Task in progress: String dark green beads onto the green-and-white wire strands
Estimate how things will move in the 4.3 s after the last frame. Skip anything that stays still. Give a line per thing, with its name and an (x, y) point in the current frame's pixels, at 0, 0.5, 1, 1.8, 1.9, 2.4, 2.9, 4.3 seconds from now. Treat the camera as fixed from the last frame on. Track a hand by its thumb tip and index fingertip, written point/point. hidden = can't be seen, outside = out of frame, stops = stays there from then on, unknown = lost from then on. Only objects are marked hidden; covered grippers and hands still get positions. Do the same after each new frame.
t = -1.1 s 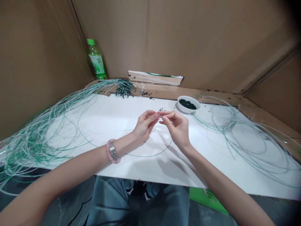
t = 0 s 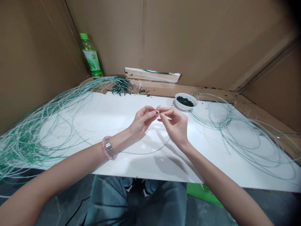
green-and-white wire strand: (147, 153) (147, 154) (147, 153) (146, 152) (146, 152) (146, 152) (147, 152) (153, 132)
dark green bead: (157, 112) (158, 113) (158, 113) (158, 113) (158, 113) (158, 112) (158, 113) (182, 61)
left hand: (156, 112)/(153, 111) (158, 114)/(155, 112) (157, 113)/(154, 111) (160, 114)/(158, 112) (160, 113)/(159, 112) (161, 113)/(158, 114) (160, 113)/(158, 114) (182, 63)/(178, 69)
right hand: (160, 114)/(161, 118) (159, 115)/(161, 119) (160, 114)/(162, 118) (159, 114)/(160, 117) (159, 114)/(160, 117) (160, 113)/(161, 116) (160, 114)/(162, 117) (182, 64)/(179, 67)

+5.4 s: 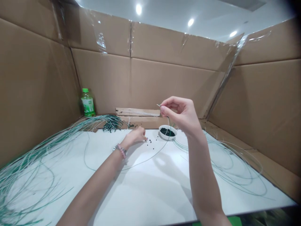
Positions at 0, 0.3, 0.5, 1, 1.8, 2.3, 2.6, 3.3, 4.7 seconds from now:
right hand: (161, 108)/(161, 110) (159, 107)/(161, 110) (158, 108)/(160, 111) (161, 106)/(162, 110) (166, 118)/(167, 117) (165, 119)/(167, 119) (166, 118)/(166, 118) (166, 116)/(167, 117) (161, 116)/(161, 115)

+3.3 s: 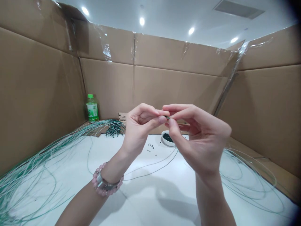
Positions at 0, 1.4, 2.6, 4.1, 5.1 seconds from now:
green-and-white wire strand: (157, 168) (152, 171) (156, 169) (162, 174) (163, 177)
left hand: (168, 118)/(157, 116) (166, 121)/(163, 123) (152, 148)/(150, 145) (168, 131)/(168, 123) (172, 125)/(165, 121)
right hand: (169, 124)/(170, 125) (164, 123)/(164, 123) (167, 121)/(167, 126) (172, 135)/(172, 138) (176, 133)/(179, 141)

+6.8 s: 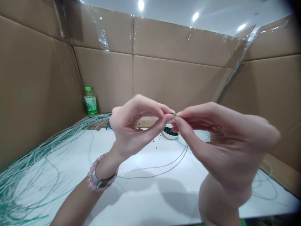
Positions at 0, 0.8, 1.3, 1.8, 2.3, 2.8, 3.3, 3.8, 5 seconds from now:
green-and-white wire strand: (165, 170) (165, 168) (162, 166) (158, 164) (158, 164) (158, 161) (158, 159) (159, 159) (157, 164)
dark green bead: hidden hidden hidden hidden hidden hidden (152, 134) (165, 111) (171, 112)
left hand: (172, 119)/(166, 118) (171, 124)/(175, 129) (170, 125)/(164, 114) (171, 118)/(160, 111) (163, 115)/(158, 108) (147, 143)/(144, 140) (154, 134)/(152, 135) (167, 114)/(167, 112) (172, 116)/(172, 114)
right hand: (179, 122)/(180, 124) (181, 121)/(178, 127) (173, 121)/(176, 117) (171, 122)/(172, 122) (172, 114)/(170, 117) (176, 113)/(175, 118) (176, 113)/(175, 116) (176, 117)/(173, 118) (175, 118)/(174, 116)

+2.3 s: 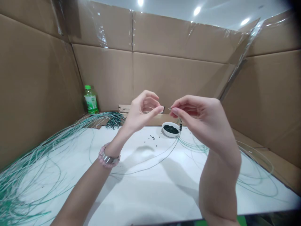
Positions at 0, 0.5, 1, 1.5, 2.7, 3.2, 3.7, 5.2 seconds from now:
dark green bead: hidden hidden (152, 132) (166, 108) (171, 109) stops
left hand: (163, 112)/(158, 106) (147, 142)/(145, 139) (154, 132)/(152, 133) (167, 111)/(167, 109) (172, 113)/(172, 111) (171, 113)/(173, 110) (171, 112)/(172, 111) (171, 110)/(168, 111)

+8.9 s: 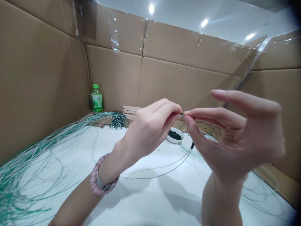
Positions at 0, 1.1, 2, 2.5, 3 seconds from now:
green-and-white wire strand: (169, 170) (167, 165) (168, 163) (167, 164) (164, 159)
right hand: (198, 115)/(214, 92) (194, 119)/(250, 81) (190, 119)/(243, 89) (188, 118)/(229, 87) (186, 117)/(211, 89)

